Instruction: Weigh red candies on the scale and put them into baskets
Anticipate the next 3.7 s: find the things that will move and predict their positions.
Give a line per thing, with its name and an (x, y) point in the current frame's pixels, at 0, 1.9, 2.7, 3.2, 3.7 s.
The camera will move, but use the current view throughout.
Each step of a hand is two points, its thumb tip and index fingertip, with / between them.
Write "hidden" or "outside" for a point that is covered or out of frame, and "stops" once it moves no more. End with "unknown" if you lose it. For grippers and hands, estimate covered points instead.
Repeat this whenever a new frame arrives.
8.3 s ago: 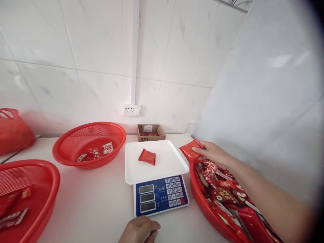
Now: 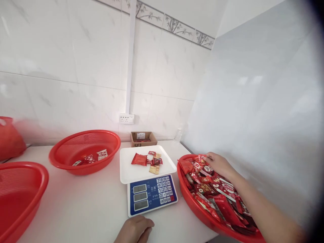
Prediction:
small red wrapped candy: (202, 159) (166, 217) (164, 218) (164, 218) (184, 189)
left hand: (149, 228)/(155, 227) (150, 177)/(152, 169) (159, 174)/(158, 160) (160, 169)/(158, 158) (111, 167)/(113, 155)
right hand: (204, 157)/(205, 161) (170, 215)/(165, 222) (167, 216)/(163, 221) (167, 217)/(164, 222) (186, 190)/(184, 189)

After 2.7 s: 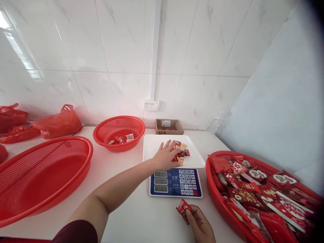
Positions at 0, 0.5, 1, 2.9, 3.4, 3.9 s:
small red plastic basket: (119, 133) (119, 133) (119, 133) (95, 139) (111, 136) (111, 136)
small red wrapped candy: (183, 208) (183, 208) (211, 189) hidden hidden hidden
left hand: (182, 166)/(182, 151) (183, 160)/(182, 149) (134, 150)/(136, 140) (82, 161)/(100, 148) (97, 144)/(97, 140) (140, 148)/(141, 139)
right hand: (186, 208)/(182, 210) (186, 209)/(182, 211) (214, 191)/(211, 189) unknown

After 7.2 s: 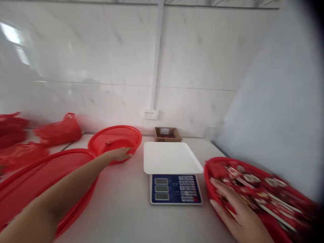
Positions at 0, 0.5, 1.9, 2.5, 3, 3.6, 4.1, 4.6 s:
bunch of yellow and dark red candies: (136, 151) (118, 149) stops
small dark red candy with white label: hidden hidden hidden (245, 148) (163, 155) stops
white and pink candy packet: hidden hidden hidden (236, 144) (178, 151) (179, 162) (177, 157) (177, 157)
dark red printed snack packet: hidden hidden hidden hidden (181, 144) (174, 153) (171, 161) (171, 161)
left hand: (131, 150)/(130, 147) (168, 152)/(169, 144) (157, 182)/(160, 181) (157, 182)/(160, 182) (157, 183)/(161, 183) (158, 185)/(162, 186) (158, 184)/(162, 185) (161, 187)/(163, 186)
right hand: (213, 200)/(210, 182) (235, 190)/(232, 173) (253, 175)/(247, 164) (230, 153)/(231, 150) (175, 147)/(176, 147) (172, 159)/(173, 149) (192, 162)/(189, 155) (268, 195)/(260, 183)

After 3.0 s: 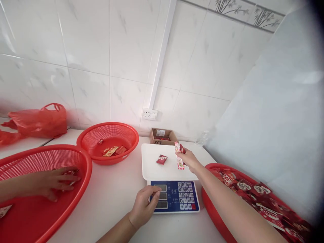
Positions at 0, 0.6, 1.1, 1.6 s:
white and pink candy packet: (179, 157) (179, 169) (178, 163) (178, 163)
dark red printed snack packet: (182, 149) (174, 158) (172, 166) (172, 166)
left hand: (158, 192)/(162, 192) (159, 195)/(163, 195) (160, 194)/(163, 194) (163, 197)/(164, 195)
right hand: (175, 152)/(175, 151) (172, 164)/(172, 153) (193, 168)/(189, 160) (260, 203)/(252, 190)

